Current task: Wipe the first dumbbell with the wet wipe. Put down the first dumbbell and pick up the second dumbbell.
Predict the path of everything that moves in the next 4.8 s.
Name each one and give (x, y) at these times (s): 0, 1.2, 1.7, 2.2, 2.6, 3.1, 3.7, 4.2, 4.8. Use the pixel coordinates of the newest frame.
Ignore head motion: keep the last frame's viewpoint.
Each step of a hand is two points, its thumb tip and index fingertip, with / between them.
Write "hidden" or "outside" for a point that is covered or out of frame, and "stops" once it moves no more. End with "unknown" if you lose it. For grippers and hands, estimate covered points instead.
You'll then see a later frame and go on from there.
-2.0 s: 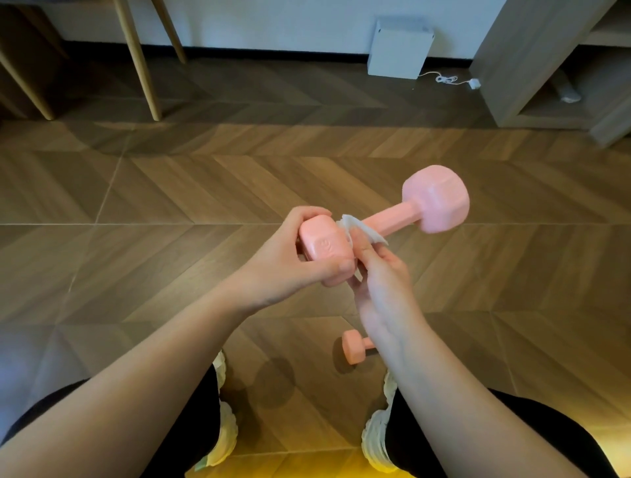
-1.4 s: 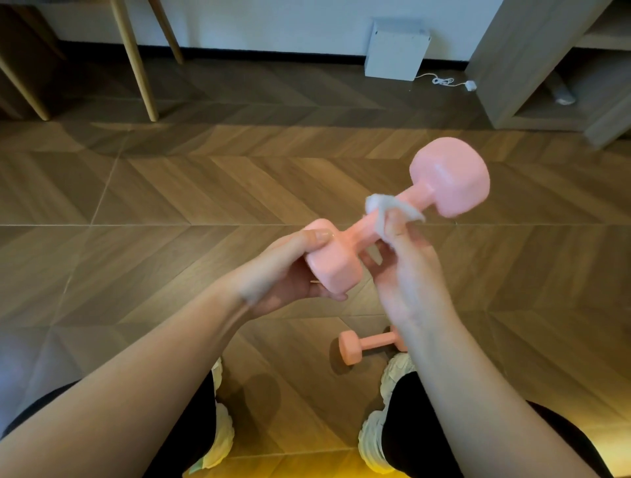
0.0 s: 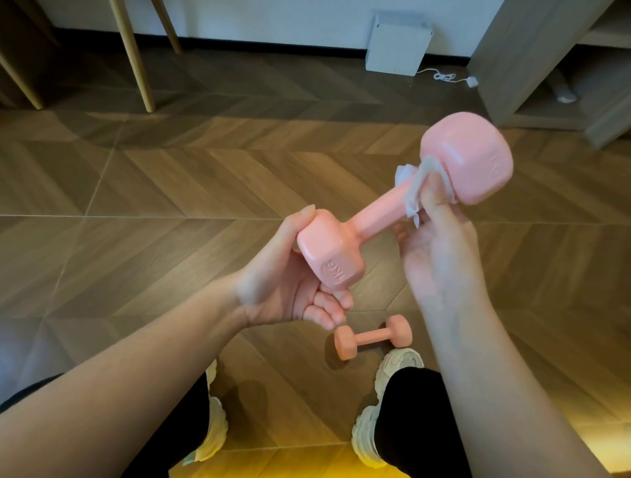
pink dumbbell: (396, 204) (396, 205) (386, 191) (410, 207) (381, 202) (308, 260) (280, 259) stops
white wet wipe: (420, 183) (418, 186) (365, 203) (424, 188) (343, 232) (302, 280) (333, 275) (330, 282) (367, 284)
left hand: (315, 206)/(359, 283) (323, 215)/(353, 242) (300, 201)/(358, 254) (327, 199)/(370, 252) (312, 227)/(351, 279) (323, 246)/(325, 256) (285, 253)/(283, 259) (286, 253)/(280, 257) (271, 260)/(269, 263)
right hand: (431, 173)/(416, 166) (425, 180)/(415, 172) (365, 201)/(365, 192) (433, 186)/(430, 169) (333, 234)/(329, 228) (299, 283)/(303, 295) (333, 274)/(337, 280) (329, 282)/(328, 284) (366, 286)/(377, 288)

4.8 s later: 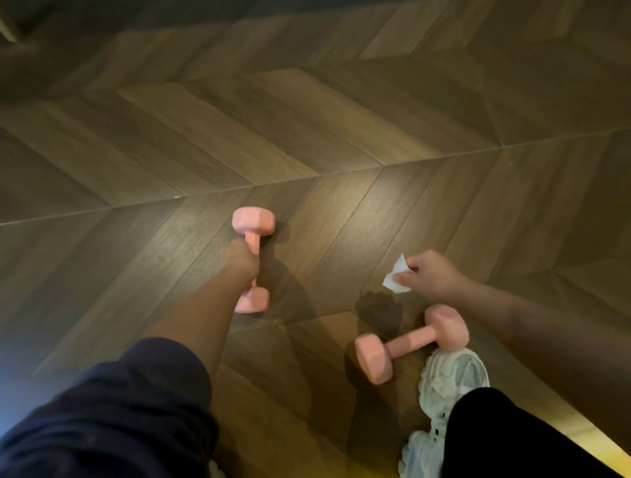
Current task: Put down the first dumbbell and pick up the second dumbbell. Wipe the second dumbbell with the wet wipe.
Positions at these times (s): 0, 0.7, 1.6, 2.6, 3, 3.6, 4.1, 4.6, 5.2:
pink dumbbell: (412, 341) (415, 341) (239, 462) hidden hidden hidden hidden hidden hidden
white wet wipe: (397, 276) (467, 303) (558, 332) hidden (287, 469) outside hidden hidden hidden
left hand: (248, 254)/(246, 256) (419, 337)/(402, 321) (381, 396)/(373, 361) outside (186, 465)/(168, 451) outside/(194, 475) unknown
right hand: (396, 277)/(416, 282) (465, 304)/(475, 315) (512, 346)/(530, 350) unknown

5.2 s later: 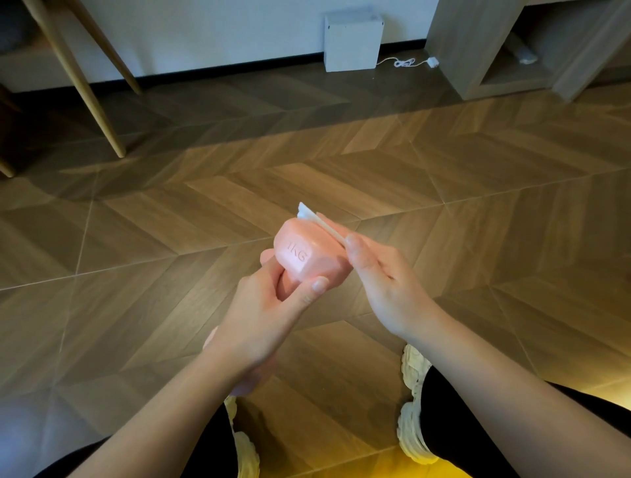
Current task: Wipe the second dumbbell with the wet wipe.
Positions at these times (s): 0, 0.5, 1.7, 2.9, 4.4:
pink dumbbell: (279, 307) (279, 312) (279, 313) (276, 307) (284, 328)
white wet wipe: (321, 224) (324, 226) (325, 225) (331, 244) (319, 244)
left hand: (321, 273)/(314, 277) (326, 278)/(317, 286) (327, 279)/(316, 299) (312, 261)/(305, 288) (334, 283)/(333, 299)
right hand: (344, 236)/(311, 222) (355, 228)/(317, 226) (353, 232)/(321, 225) (356, 244)/(326, 228) (349, 238)/(314, 236)

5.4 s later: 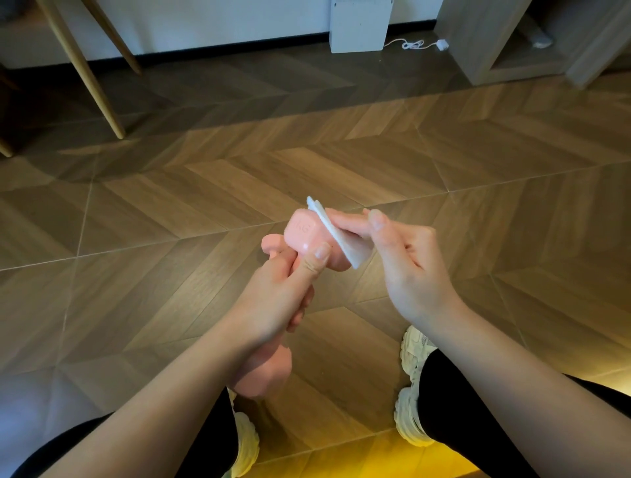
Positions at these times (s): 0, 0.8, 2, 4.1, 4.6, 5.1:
pink dumbbell: (288, 302) (290, 303) (289, 294) (301, 321) (300, 313) (299, 307)
white wet wipe: (339, 235) (331, 212) (333, 208) (320, 230) (342, 227) (336, 214)
left hand: (325, 245)/(328, 268) (331, 248)/(327, 281) (320, 246)/(315, 277) (328, 271)/(313, 309) unknown
right hand: (368, 215)/(330, 214) (361, 218)/(322, 217) (363, 217)/(326, 209) (332, 294)/(313, 225) (332, 252)/(329, 214) (329, 261)/(318, 210)

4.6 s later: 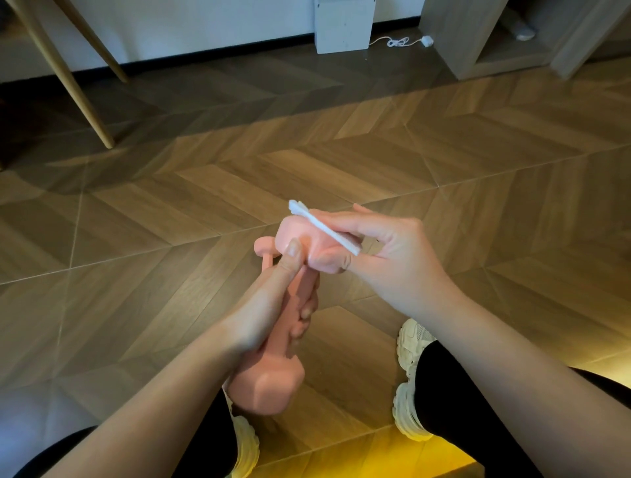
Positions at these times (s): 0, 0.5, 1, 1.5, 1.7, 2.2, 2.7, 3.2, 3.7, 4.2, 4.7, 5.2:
pink dumbbell: (283, 314) (283, 308) (279, 303) (262, 304) (262, 299) (238, 243) (209, 247) (211, 239) (208, 251) (208, 253) (214, 253) (209, 252)
white wet wipe: (322, 227) (316, 214) (320, 216) (307, 292) (303, 316) (288, 285) (267, 245) (278, 263) (273, 267) (270, 276) (275, 269) (287, 258)
right hand: (313, 252)/(309, 214) (309, 260)/(299, 211) (307, 261)/(299, 212) (302, 293)/(302, 255) (305, 283)/(304, 275) (302, 246)/(295, 234) (255, 269)/(266, 206) (271, 261)/(258, 251) (262, 271)/(256, 254) (242, 275)/(259, 260) (257, 265)/(260, 255) (278, 241)/(268, 250)

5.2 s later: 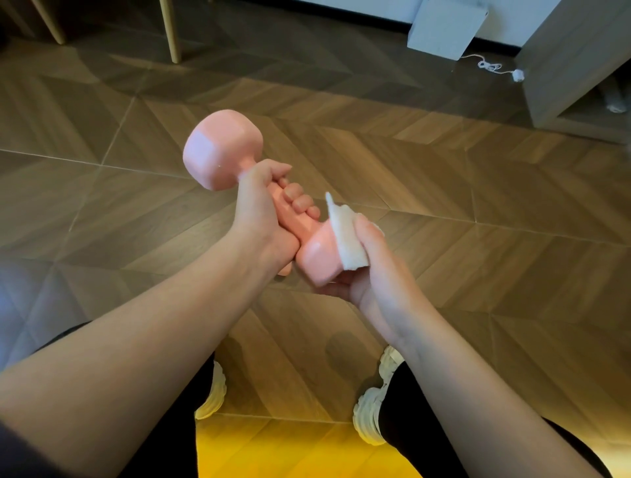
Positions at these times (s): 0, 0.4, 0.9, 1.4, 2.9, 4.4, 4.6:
pink dumbbell: (275, 200) (277, 194) (277, 188) (278, 181) (275, 187) (279, 185) (283, 189)
white wet wipe: (346, 235) (368, 239) (370, 231) (356, 226) (342, 235) (351, 238) (336, 251)
left hand: (293, 172)/(277, 186) (294, 168)/(281, 186) (294, 157)/(279, 177) (296, 152)/(284, 173) (289, 156)/(277, 173) (295, 155)/(280, 170) (299, 158)/(282, 175)
right hand: (348, 215)/(327, 220) (365, 238)/(362, 209) (368, 217)/(335, 210) (359, 214)/(344, 210) (337, 218)/(315, 224) (347, 217)/(316, 223) (326, 245)/(318, 225)

